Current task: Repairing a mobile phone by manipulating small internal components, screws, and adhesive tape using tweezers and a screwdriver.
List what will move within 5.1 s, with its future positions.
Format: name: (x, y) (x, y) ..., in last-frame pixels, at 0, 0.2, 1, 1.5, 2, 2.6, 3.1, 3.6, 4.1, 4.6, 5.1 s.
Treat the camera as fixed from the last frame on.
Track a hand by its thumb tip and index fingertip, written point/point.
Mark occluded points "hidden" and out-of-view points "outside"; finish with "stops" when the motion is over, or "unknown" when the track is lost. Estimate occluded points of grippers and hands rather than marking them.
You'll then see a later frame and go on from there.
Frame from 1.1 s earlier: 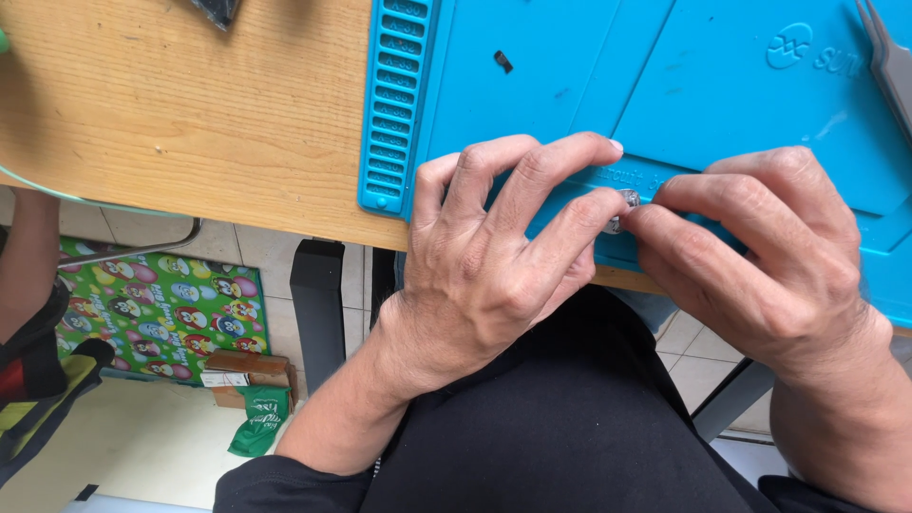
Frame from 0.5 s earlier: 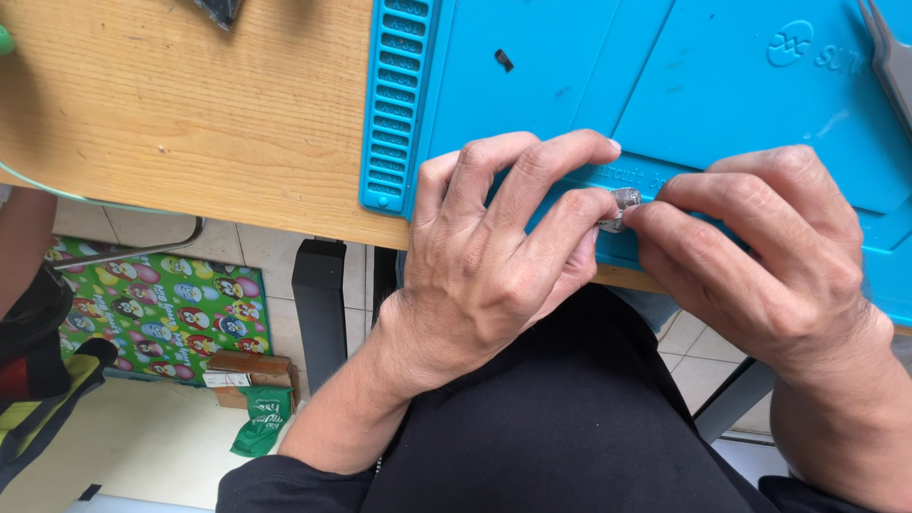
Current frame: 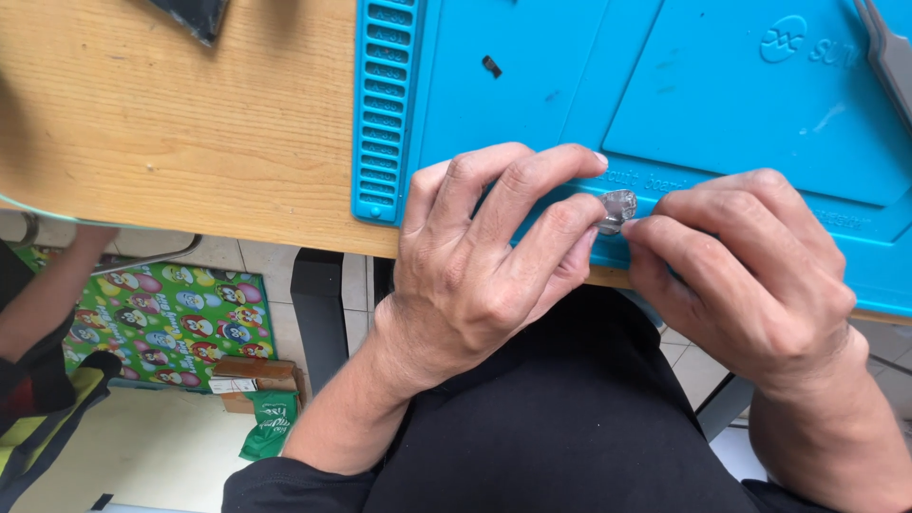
thin small metal strip: (610, 224) (610, 224) (614, 219) (617, 218) (616, 218) (616, 218) (615, 219) (614, 219) (613, 221) (613, 221) (634, 227)
left hand: (573, 194)/(587, 209) (556, 192)/(583, 214) (559, 196)/(586, 212) (554, 197)/(595, 204) (557, 194)/(591, 210) (562, 193)/(589, 212) (558, 195)/(591, 210) (557, 196)/(589, 213) (577, 192)/(589, 211) (578, 193)/(590, 211) (591, 209)/(593, 208)
right hand: (636, 222)/(648, 237) (643, 218)/(648, 231) (652, 220)/(645, 231) (651, 221)/(648, 230) (647, 224)/(645, 230) (650, 218)/(647, 233) (648, 215)/(647, 234) (646, 220)/(645, 229) (650, 221)/(644, 231) (650, 216)/(641, 225) (654, 204)/(660, 220)

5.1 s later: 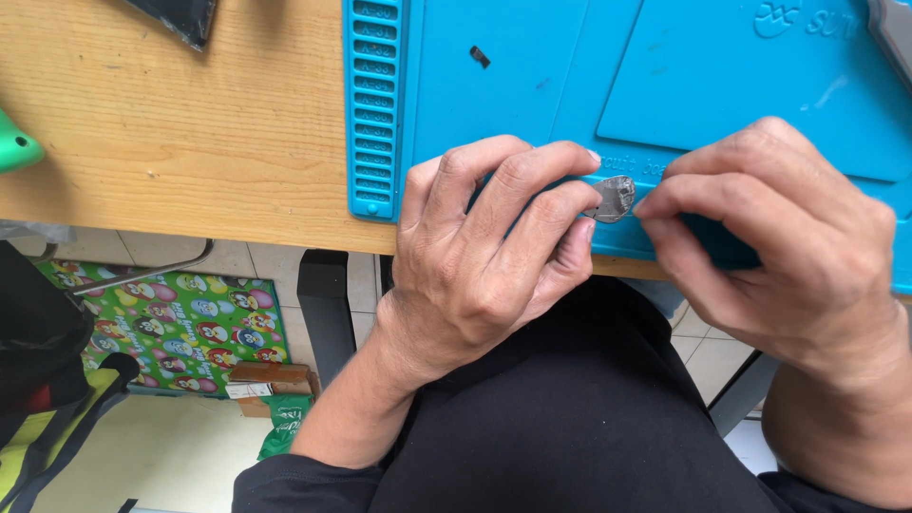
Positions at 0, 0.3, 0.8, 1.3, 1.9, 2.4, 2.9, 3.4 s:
metal pry pick: (613, 198) (614, 199) (614, 198) (616, 200) (609, 204) (599, 207) (593, 196) (593, 196)
thin small metal strip: (628, 214) (644, 223) hidden hidden (648, 246) (620, 223) (594, 198) (593, 195)
left hand: (580, 196)/(582, 195) (593, 217)/(588, 199) (576, 194)/(579, 201) (568, 199)/(584, 193) (558, 200)/(591, 194) (570, 231)/(569, 205) (544, 176)/(564, 192) (533, 172)/(563, 188)
right hand: (648, 190)/(654, 206) (666, 208)/(672, 212) (675, 195)/(673, 207) (677, 191)/(663, 207) (689, 220)/(680, 231) (648, 214)/(651, 216) (632, 192)/(631, 200) (632, 191)/(626, 196)

